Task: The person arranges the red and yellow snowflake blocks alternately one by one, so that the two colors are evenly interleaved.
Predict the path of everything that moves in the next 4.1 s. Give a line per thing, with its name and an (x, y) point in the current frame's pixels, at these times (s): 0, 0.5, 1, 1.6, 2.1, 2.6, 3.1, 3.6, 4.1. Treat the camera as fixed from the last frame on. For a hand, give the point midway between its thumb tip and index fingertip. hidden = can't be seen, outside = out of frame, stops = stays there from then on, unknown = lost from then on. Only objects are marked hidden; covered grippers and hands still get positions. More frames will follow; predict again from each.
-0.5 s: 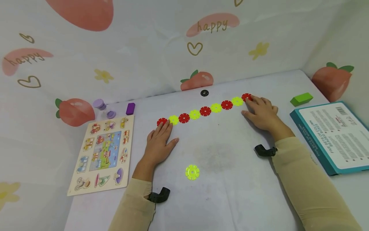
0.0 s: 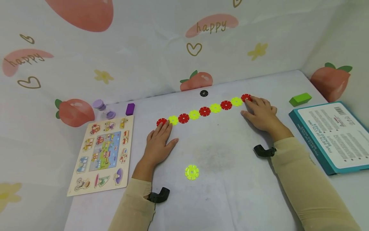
yellow snowflake block: (192, 172) (192, 172) (192, 172) (197, 158) (254, 93) (260, 95) (257, 95) stops
right hand: (243, 105) (221, 111) (186, 175) (194, 154) (250, 94) (260, 98) (254, 102) stops

